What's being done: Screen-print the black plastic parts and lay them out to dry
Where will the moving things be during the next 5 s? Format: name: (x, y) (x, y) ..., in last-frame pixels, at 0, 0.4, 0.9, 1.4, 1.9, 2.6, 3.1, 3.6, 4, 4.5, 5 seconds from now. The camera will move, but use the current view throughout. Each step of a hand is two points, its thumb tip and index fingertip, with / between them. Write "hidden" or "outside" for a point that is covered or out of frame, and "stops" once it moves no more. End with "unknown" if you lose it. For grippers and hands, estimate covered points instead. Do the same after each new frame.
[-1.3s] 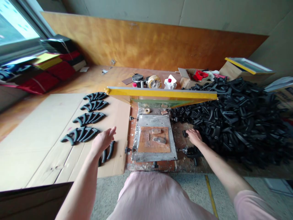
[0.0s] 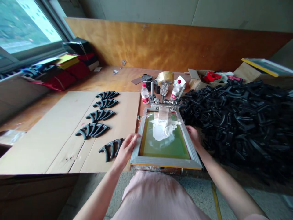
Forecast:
yellow-edged printing screen frame: (164, 138) (161, 137) (161, 138) (166, 132) (178, 101) (178, 101) (178, 101) (178, 101) (180, 100) (163, 138) (161, 137)
wooden squeegee: (163, 115) (162, 128) (162, 143) (164, 109) (164, 109) (164, 109) (164, 109) (164, 109) (164, 109) (164, 109) (162, 142)
curved black plastic part: hidden hidden hidden hidden (159, 134) (95, 156) (98, 153) stops
curved black plastic part: hidden hidden hidden hidden hidden (199, 160) (195, 133) (162, 137) (159, 136) hidden hidden
left hand: (137, 137)/(140, 135) (142, 144)/(142, 139) (142, 144)/(142, 140) (134, 127)/(139, 127) (151, 133)/(156, 136) (100, 155)/(104, 160) (105, 154)/(104, 157) (111, 135)/(110, 141) (129, 100)/(138, 104) (141, 140)/(141, 135) (143, 142)/(142, 138)
right hand: (184, 128)/(182, 127) (163, 133)/(161, 131) (167, 142)/(160, 141) (181, 108)/(181, 104) (161, 138)/(162, 138) (202, 165)/(198, 157) (195, 136)/(196, 134) (166, 138)/(163, 136) (159, 142)/(156, 135) (181, 123)/(181, 118) (166, 141)/(162, 142)

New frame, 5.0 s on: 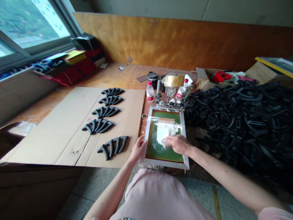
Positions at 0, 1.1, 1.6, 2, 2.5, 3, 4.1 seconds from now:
yellow-edged printing screen frame: (165, 137) (187, 100) (192, 100) stops
curved black plastic part: (103, 151) (103, 151) (103, 151) (103, 151) (102, 147) (95, 145) (76, 150)
curved black plastic part: hidden (167, 137) (132, 141) (95, 156) (97, 153) (91, 149) (70, 152)
curved black plastic part: hidden hidden hidden (199, 140) (164, 136) stops
curved black plastic part: (111, 148) (111, 148) (111, 148) (111, 148) (111, 148) (102, 143) (83, 149)
curved black plastic part: (117, 145) (117, 145) (117, 145) (117, 145) (117, 145) (109, 143) (89, 148)
curved black plastic part: (124, 144) (124, 144) (124, 144) (124, 144) (124, 144) (116, 144) (96, 149)
left hand: (147, 141)/(146, 137) (139, 103)/(146, 103) (133, 139)/(136, 142) (102, 152)/(104, 160) (117, 150)/(109, 149) (114, 151)/(109, 147) (132, 102)/(144, 99)
right hand: (171, 141)/(167, 142) (172, 135)/(175, 136) (180, 140)/(179, 137) (197, 141)/(198, 137) (170, 138)/(165, 135) (169, 138)/(165, 135) (171, 145)/(168, 141)

